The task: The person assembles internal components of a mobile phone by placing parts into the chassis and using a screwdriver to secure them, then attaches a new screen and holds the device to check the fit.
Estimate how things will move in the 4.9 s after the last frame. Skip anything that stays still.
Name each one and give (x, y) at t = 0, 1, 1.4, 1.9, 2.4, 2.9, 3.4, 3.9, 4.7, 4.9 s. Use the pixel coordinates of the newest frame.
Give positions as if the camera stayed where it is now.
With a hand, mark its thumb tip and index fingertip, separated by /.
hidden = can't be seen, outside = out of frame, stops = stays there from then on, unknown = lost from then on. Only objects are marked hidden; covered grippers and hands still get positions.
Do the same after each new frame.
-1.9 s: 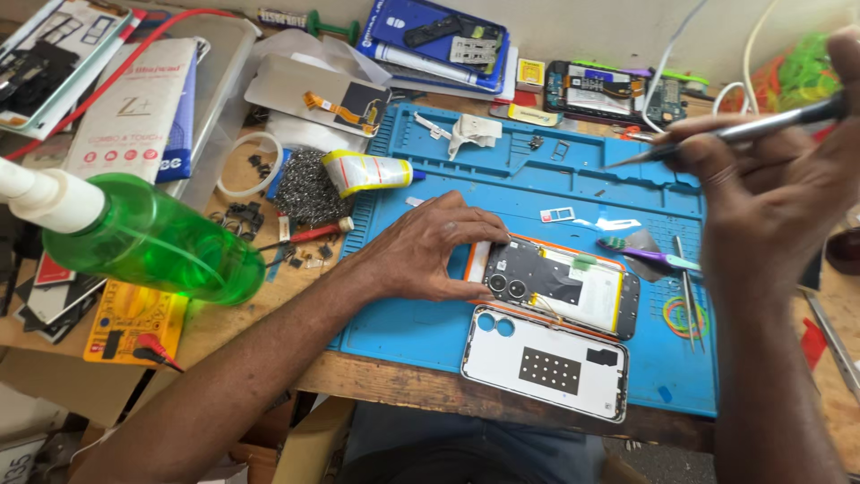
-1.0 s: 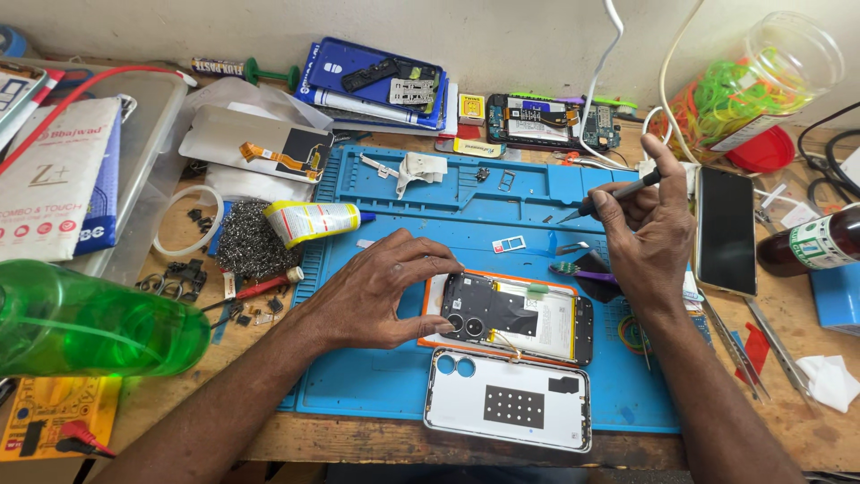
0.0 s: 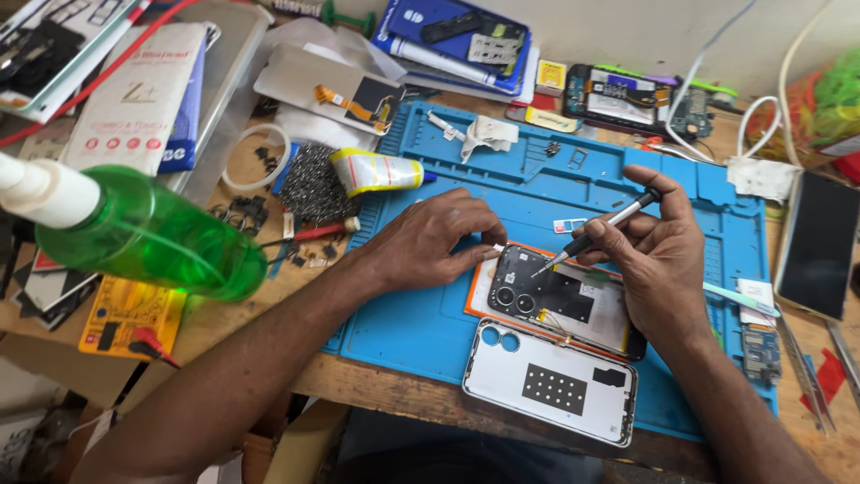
black and silver precision screwdriver: (598, 230) (574, 240) (574, 239) (574, 240) (581, 246) (555, 263) (554, 257) (532, 264) (547, 260) (582, 250)
left hand: (491, 257)/(494, 244) (497, 258)/(496, 246) (497, 259)/(497, 245) (497, 259)/(497, 245) (495, 261)/(502, 246) (494, 264)/(512, 246) (489, 268)/(514, 244) (479, 305)/(503, 239) stops
right hand: (595, 223)/(627, 173) (567, 237)/(594, 190) (568, 239)/(596, 189) (567, 241)/(595, 190) (563, 256)/(603, 198) (518, 282)/(532, 233) (524, 282)/(531, 223) (530, 284)/(529, 229) (523, 283)/(526, 229) (563, 254)/(613, 179)

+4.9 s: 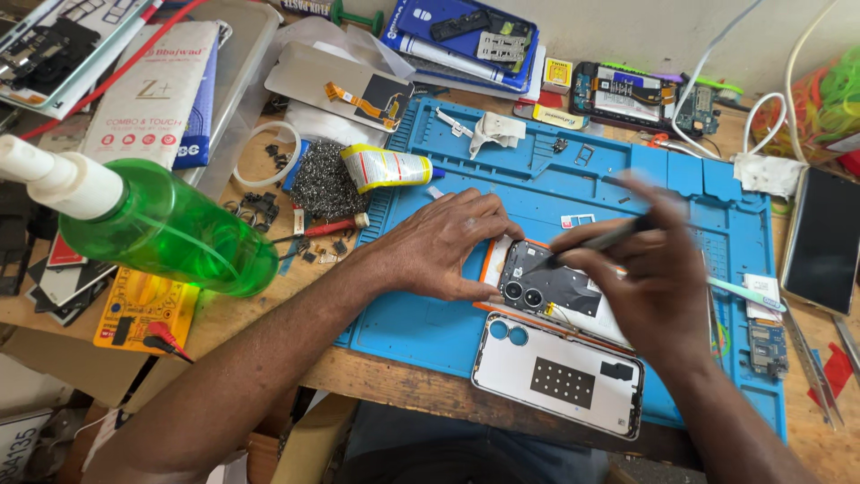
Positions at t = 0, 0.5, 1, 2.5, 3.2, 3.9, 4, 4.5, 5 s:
black and silver precision screwdriver: (591, 246) (712, 194) (709, 196) (689, 236) (700, 250) stops
black phone chassis with screen: (571, 296) (581, 285) (580, 291) (582, 291) (589, 294) (592, 269) (592, 274) (590, 301) (587, 334)
lavender phone back cover with white interior: (556, 375) (556, 375) (556, 375) (556, 375) (556, 375) (578, 302) (577, 295) (575, 293) (594, 288)
left hand: (491, 302)/(516, 238) (495, 300)/(527, 262) (495, 298)/(525, 250) (507, 289)/(517, 231) (527, 325)/(562, 246) (525, 237)/(534, 234) (525, 258)/(530, 234) (504, 316)/(534, 235) (529, 331)/(583, 234)
right hand: (573, 249)/(624, 174) (703, 179)/(786, 125) (720, 174)/(778, 129) (662, 238)/(652, 218) (664, 354)/(670, 313) (646, 299)/(646, 282) (640, 286)/(641, 271) (607, 365)/(633, 267) (619, 356)/(674, 218)

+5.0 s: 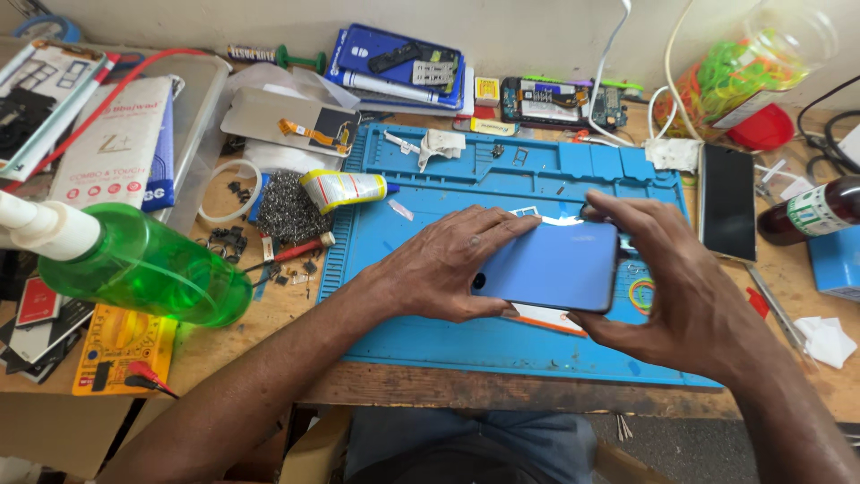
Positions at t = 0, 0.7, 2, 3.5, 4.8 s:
black phone chassis with screen: (547, 304) (541, 236) (503, 216) (535, 215) (500, 235)
lavender phone back cover with white interior: (547, 265) (508, 239) (487, 214) (496, 220) (478, 242)
left hand: (500, 313)/(531, 221) (499, 304)/(514, 208) (500, 284)/(495, 187) (491, 270)/(484, 183) (490, 271)/(508, 228)
right hand: (575, 317)/(593, 192) (510, 288)/(578, 158) (627, 170)/(625, 152) (596, 256)/(589, 241) (511, 224)/(558, 129)

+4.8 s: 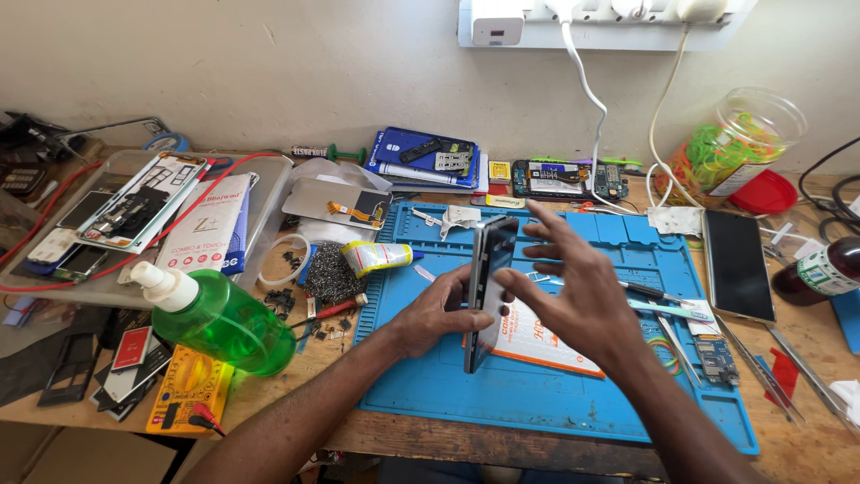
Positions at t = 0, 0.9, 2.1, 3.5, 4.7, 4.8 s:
black phone chassis with screen: (493, 289) (501, 292) (502, 263) (464, 248) (455, 266) (453, 264)
lavender phone back cover with white interior: (474, 296) (484, 292) (497, 253) (448, 251) (428, 265) (426, 265)
left hand: (485, 320)/(504, 284) (486, 300)/(510, 276) (475, 285)/(481, 244) (456, 269)/(466, 228) (377, 232)/(420, 195) (378, 233)/(421, 196)
right hand: (499, 278)/(533, 200) (505, 255)/(524, 214) (514, 273)/(540, 215) (465, 314)/(476, 253) (470, 335)/(471, 272) (469, 335)/(470, 272)

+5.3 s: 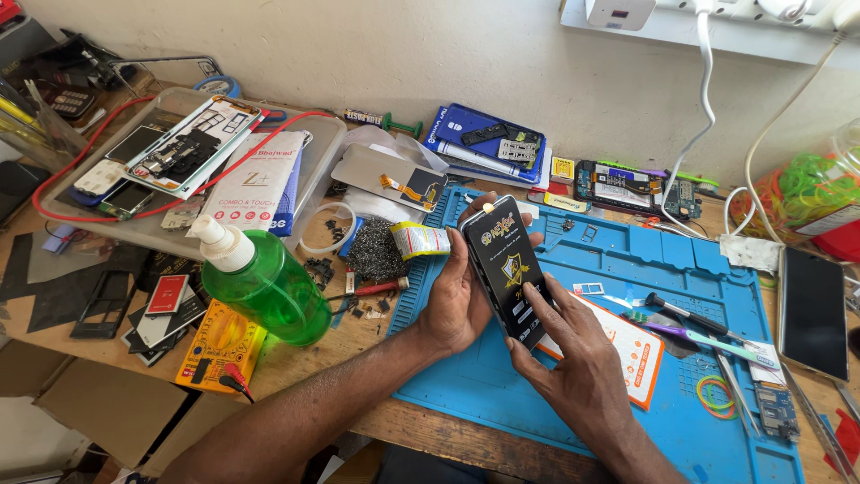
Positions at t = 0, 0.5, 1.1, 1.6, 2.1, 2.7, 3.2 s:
black phone chassis with screen: (511, 273) (510, 272) (513, 280) (554, 324) (574, 328) (567, 328) (582, 336)
lavender phone back cover with white interior: (484, 272) (485, 278) (528, 271) (568, 265) (567, 291) (566, 321) (582, 329)
left hand: (444, 229)/(495, 198) (449, 232)/(491, 199) (479, 227)/(513, 221) (555, 278)/(564, 278) (529, 267)/(543, 257) (542, 321)/(549, 309) (540, 324)/(546, 308)
right hand: (511, 347)/(528, 285) (509, 343)/(525, 284) (522, 319)/(539, 269) (601, 289)/(600, 275) (587, 326)/(587, 295) (580, 347)/(588, 328) (596, 362)/(606, 332)

